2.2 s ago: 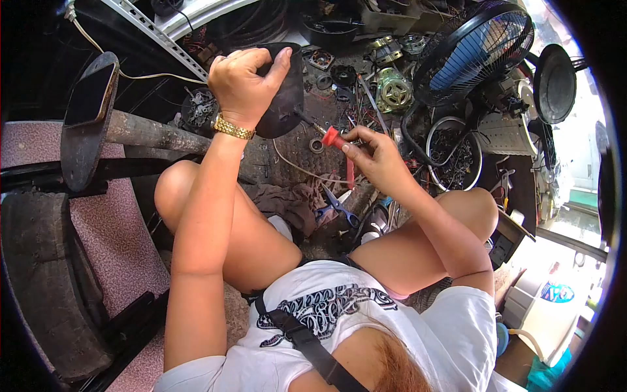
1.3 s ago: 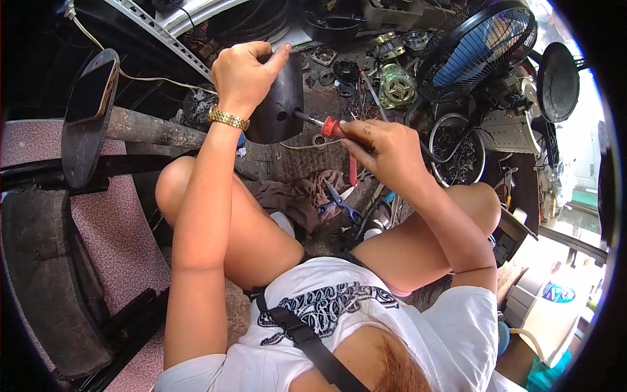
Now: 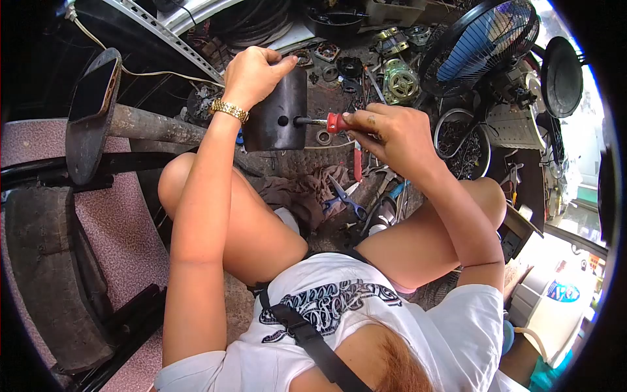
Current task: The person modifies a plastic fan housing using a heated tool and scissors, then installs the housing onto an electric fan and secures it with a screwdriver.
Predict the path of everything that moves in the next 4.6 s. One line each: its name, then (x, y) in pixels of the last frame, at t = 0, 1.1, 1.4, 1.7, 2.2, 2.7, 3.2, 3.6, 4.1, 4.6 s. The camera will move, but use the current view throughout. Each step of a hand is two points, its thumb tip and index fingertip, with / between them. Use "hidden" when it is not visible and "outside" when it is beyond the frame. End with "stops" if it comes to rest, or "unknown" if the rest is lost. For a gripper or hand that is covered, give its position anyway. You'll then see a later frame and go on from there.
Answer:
black plastic fan housing: (277, 110) (274, 114) (279, 113) (274, 112) (279, 114) (276, 113) (281, 110) (282, 107) (285, 101) (286, 99)
red-handled soldering iron: (334, 122) (341, 129) (346, 130) (356, 131) (350, 129) (350, 134) stops
left hand: (294, 58)/(275, 67) (298, 69)/(276, 67) (300, 65)/(278, 64) (293, 65)/(272, 64) (298, 65)/(278, 65) (296, 65)/(276, 62) (298, 62)/(280, 61) (300, 58)/(280, 58) (299, 51)/(278, 53) (298, 45)/(275, 59)
right hand: (354, 134)/(352, 121) (361, 137)/(361, 125) (367, 139)/(367, 126) (377, 141)/(374, 129) (372, 138)/(367, 125) (369, 143)/(366, 131) stops

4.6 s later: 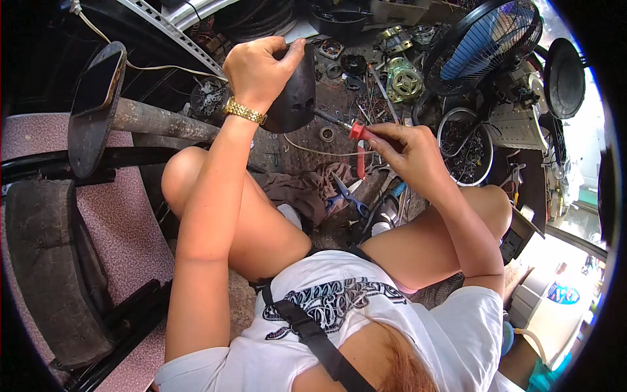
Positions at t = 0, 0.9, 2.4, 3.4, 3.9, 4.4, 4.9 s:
black plastic fan housing: (291, 94) (285, 94) (271, 100) (276, 106) (280, 106) (282, 106) (283, 100)
red-handled soldering iron: (358, 131) (358, 123) (384, 111) (354, 124) (351, 130) (342, 128) (341, 133)
left hand: (304, 41)/(281, 54) (301, 40)/(280, 49) (285, 49)/(267, 53) (296, 56)/(278, 54) (301, 55)/(281, 53) (304, 57)/(284, 56) (302, 46)/(275, 60)
right hand: (373, 142)/(369, 131) (374, 134)/(373, 121) (401, 127)/(397, 109) (375, 136)/(367, 120) (370, 142)/(366, 128) (365, 141)/(357, 127) (359, 147)/(355, 130)

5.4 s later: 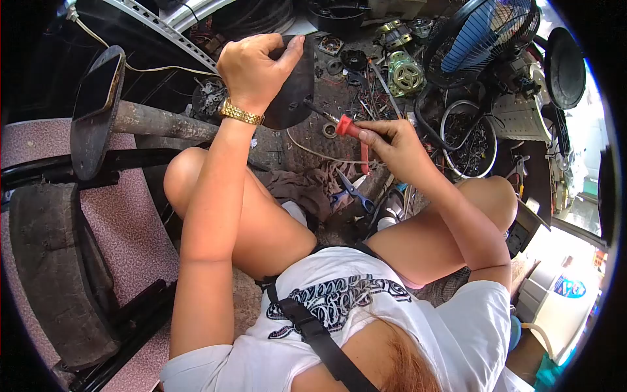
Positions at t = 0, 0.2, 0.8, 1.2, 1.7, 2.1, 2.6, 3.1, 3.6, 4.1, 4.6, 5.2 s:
black plastic fan housing: (291, 90) (291, 88) (285, 97) (285, 101) (285, 103) (286, 106) (288, 99) (268, 85) (223, 84) (223, 86) (247, 117) (262, 173)
red-handled soldering iron: (345, 125) (345, 124) (343, 116) (340, 116) (340, 118) (340, 122) (342, 130) (344, 120) (291, 80) (269, 71) stops
blue-handled scissors: (351, 190) (351, 190) (351, 190) (351, 190) (351, 190) (351, 190) (351, 190) (351, 190) (351, 190) (351, 190) (350, 190) (380, 192)
left hand: (304, 38)/(279, 49) (302, 40)/(277, 50) (299, 42)/(277, 49) (304, 50)/(284, 48) (306, 53)/(285, 50) (308, 58)/(288, 56) (306, 49)/(281, 55) (278, 39)/(250, 50) (193, 71)/(195, 83) (195, 85)/(193, 84) (221, 87)/(224, 99) (278, 131)/(271, 128)
right hand: (358, 134)/(351, 126) (358, 132)/(350, 127) (360, 126)/(357, 113) (358, 123)/(355, 111) (358, 126)/(356, 115) (356, 128)/(355, 116) (355, 137)/(352, 129) (359, 125)/(356, 122) (291, 84)/(293, 82) (283, 71)/(283, 61) (356, 204)/(361, 192) (406, 194)/(399, 182)

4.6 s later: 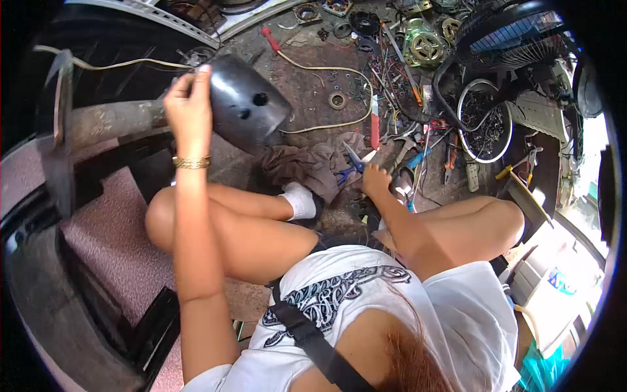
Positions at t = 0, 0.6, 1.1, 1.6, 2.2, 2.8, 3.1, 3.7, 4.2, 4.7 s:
black plastic fan housing: (243, 102) (265, 168) (269, 174) (270, 185) (273, 182) (263, 163) (264, 150) (275, 155) (285, 163) (288, 164)
blue-handled scissors: (359, 166) (398, 184) (353, 219) (321, 209) (337, 233) (335, 190) (332, 206) (369, 194) (348, 182) (340, 196)
left hand: (206, 67)/(211, 81) (284, 120)/(273, 113) (297, 134)/(287, 124) (303, 143)/(291, 132) (300, 137)/(285, 128) (265, 108)/(262, 114) (266, 100)/(259, 106) (286, 108)/(278, 106) (312, 123)/(300, 115) (319, 127)/(307, 119)
right hand: (364, 180)/(370, 168) (424, 185)/(418, 172) (380, 211)/(365, 197) (346, 224)/(348, 210) (346, 239)/(343, 246) (329, 200)/(337, 197) (327, 212)/(333, 205) (373, 195)/(373, 182) (358, 191)/(360, 185) (361, 196)/(362, 184)

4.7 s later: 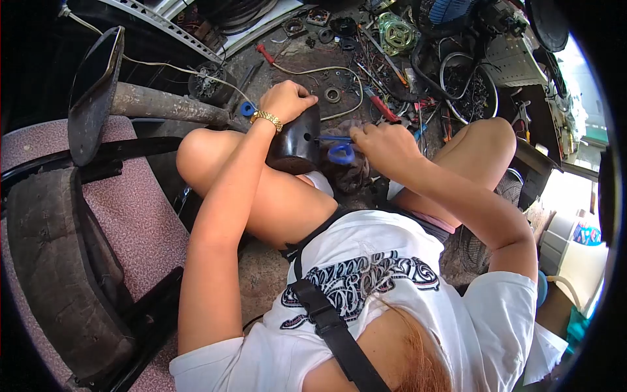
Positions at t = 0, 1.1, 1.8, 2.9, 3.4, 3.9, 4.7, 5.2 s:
black plastic fan housing: (294, 137) (285, 117) (299, 79) (287, 70) (279, 113) (285, 133) (293, 140) (292, 137)
blue-handled scissors: (343, 143) (386, 112) (354, 129) (366, 114) (395, 106) (342, 131) (345, 168) (350, 145)
left hand: (316, 99)/(305, 97) (271, 72)/(266, 83) (270, 58)/(263, 73) (305, 52)/(287, 74) (279, 58)/(262, 71) (310, 88)/(292, 86) (320, 94)/(302, 93) (318, 93)/(300, 93)
right hand: (363, 146)/(362, 136) (389, 127)/(390, 128) (363, 128)/(364, 152) (364, 130)/(368, 124) (402, 120)/(407, 117) (373, 143)/(370, 133) (345, 170)/(351, 187) (361, 162)/(365, 152)

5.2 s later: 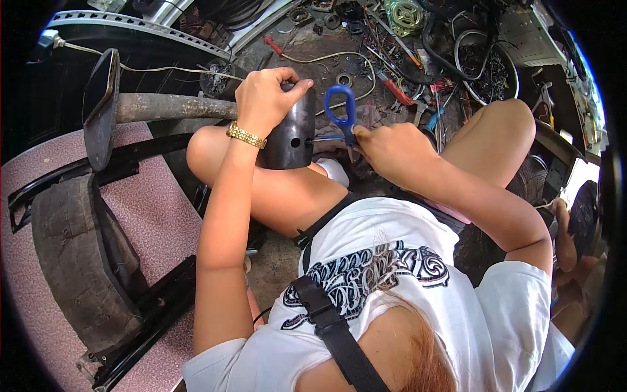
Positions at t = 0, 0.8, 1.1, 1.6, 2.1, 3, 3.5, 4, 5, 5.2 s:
black plastic fan housing: (289, 129) (295, 137) (296, 137) (249, 134) (230, 133) (333, 123) (285, 96) (318, 104) (287, 99) (284, 98)
blue-handled scissors: (349, 133) (352, 147) (346, 150) (370, 132) (362, 125) (399, 111) (366, 101) (373, 88) (378, 121) (373, 131)
left hand: (311, 83)/(295, 85) (319, 88)/(300, 90) (319, 86)/(299, 91) (218, 88)/(216, 105) (201, 89)/(193, 103) (302, 192)/(220, 106) (274, 118)/(264, 89) (316, 146)/(291, 101) (323, 132)/(246, 114) (318, 140)/(240, 115)
right hand: (361, 150)/(366, 139) (350, 155)/(357, 161) (347, 162)/(359, 163) (373, 132)/(374, 151) (371, 137)/(359, 118) (347, 93)/(310, 95) (365, 100)/(354, 113) (369, 91)/(359, 91) (370, 128)/(372, 126) (371, 123)/(375, 138)

